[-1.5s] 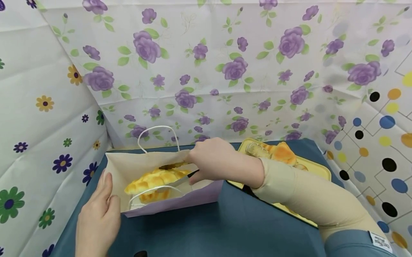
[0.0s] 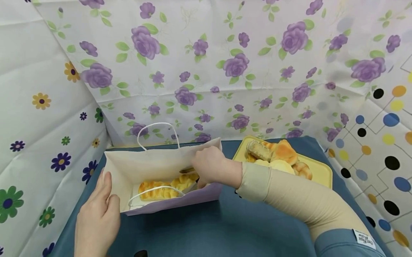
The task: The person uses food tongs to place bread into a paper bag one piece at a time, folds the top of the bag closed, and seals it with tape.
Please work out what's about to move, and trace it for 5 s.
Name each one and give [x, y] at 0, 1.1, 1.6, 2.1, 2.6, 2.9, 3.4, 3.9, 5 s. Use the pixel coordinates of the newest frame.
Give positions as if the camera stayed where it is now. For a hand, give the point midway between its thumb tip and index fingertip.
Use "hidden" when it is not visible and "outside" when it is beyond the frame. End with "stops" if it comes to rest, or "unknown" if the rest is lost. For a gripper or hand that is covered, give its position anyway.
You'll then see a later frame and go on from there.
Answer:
metal food tongs with black handles: [191, 178] [194, 170] [200, 165] [206, 157] [235, 147] [260, 144] [281, 147] [304, 156] [314, 165]
right hand: [199, 179] [193, 173] [193, 168] [203, 158] [234, 150] [252, 147] [271, 151] [292, 159] [306, 169]

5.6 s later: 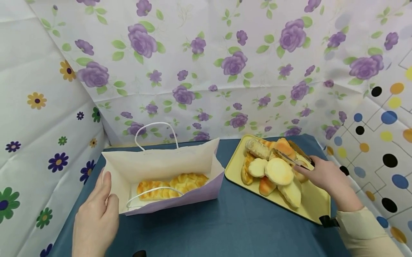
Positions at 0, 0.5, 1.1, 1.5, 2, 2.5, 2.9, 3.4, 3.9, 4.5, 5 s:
metal food tongs with black handles: [304, 160] [302, 161] [303, 164] [305, 163] [307, 164] [311, 161] [308, 154] [296, 142] [281, 135] [241, 141] [204, 154]
triangular golden bread: [283, 149] [282, 149] [282, 150] [282, 149] [284, 150] [287, 147] [282, 139] [263, 125] [241, 120] [202, 136] [165, 160]
right hand: [298, 161] [298, 163] [296, 171] [298, 168] [301, 168] [308, 164] [304, 156] [292, 145] [276, 140] [241, 146] [208, 156]

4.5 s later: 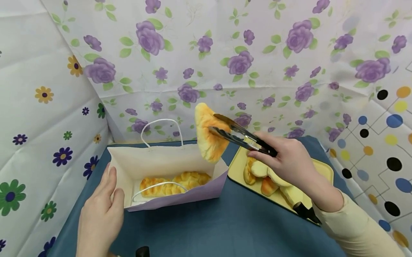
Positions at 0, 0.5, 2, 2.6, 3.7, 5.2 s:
metal food tongs with black handles: [247, 140] [210, 152] [167, 179] [165, 175] [225, 147] [311, 142]
triangular golden bread: [210, 133] [174, 156] [148, 187] stops
right hand: [246, 145] [214, 155] [171, 174] [169, 172] [223, 148] [306, 144]

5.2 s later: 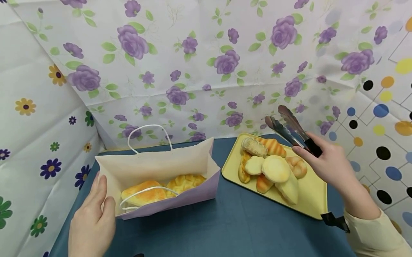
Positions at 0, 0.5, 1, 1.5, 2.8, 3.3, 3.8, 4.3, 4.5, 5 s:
metal food tongs with black handles: [301, 138] [319, 157] [318, 178] [314, 182] [325, 182] [321, 176] [316, 169] [306, 158] [299, 155] [273, 146]
round knotted bun: [297, 167] [297, 167] [297, 167] [298, 167] [308, 161] [305, 151] [296, 144] [285, 135] [276, 132] [244, 128]
right hand: [296, 140] [316, 158] [317, 180] [310, 183] [320, 183] [317, 177] [311, 171] [301, 161] [294, 158] [271, 151]

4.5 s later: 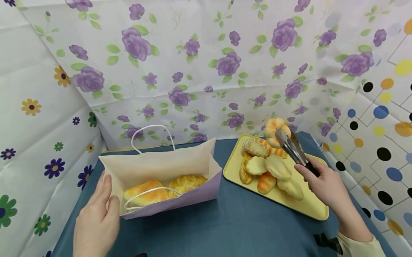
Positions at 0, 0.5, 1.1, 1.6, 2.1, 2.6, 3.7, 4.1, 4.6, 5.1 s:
metal food tongs with black handles: [300, 156] [274, 147] [242, 143] [218, 150] [215, 151] [211, 160] [186, 168] [189, 172] [188, 173] [191, 169]
round knotted bun: [277, 132] [246, 128] [209, 130] [180, 145] [176, 146] [168, 159] [156, 175] [172, 178] [171, 180] [180, 185]
right hand: [294, 159] [272, 152] [245, 148] [222, 155] [219, 155] [217, 162] [189, 170] [195, 175] stops

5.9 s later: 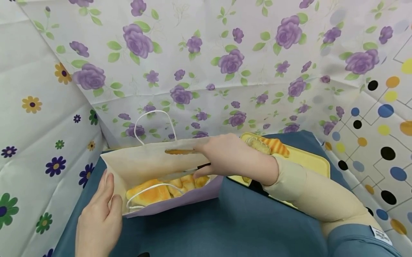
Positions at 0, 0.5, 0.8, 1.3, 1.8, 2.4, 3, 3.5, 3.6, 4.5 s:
metal food tongs with black handles: [198, 160] [222, 148] [261, 145] [284, 170] [298, 185] [299, 186] [306, 183] [310, 185] [307, 185] [276, 179]
round bun with crosshatched top: hidden hidden hidden [280, 166] [280, 166] [280, 166] [289, 162] [292, 151] [288, 151] [245, 142]
right hand: [195, 166] [224, 149] [257, 148] [282, 174] [295, 188] [297, 189] [302, 187] [298, 184] [295, 184] [267, 178]

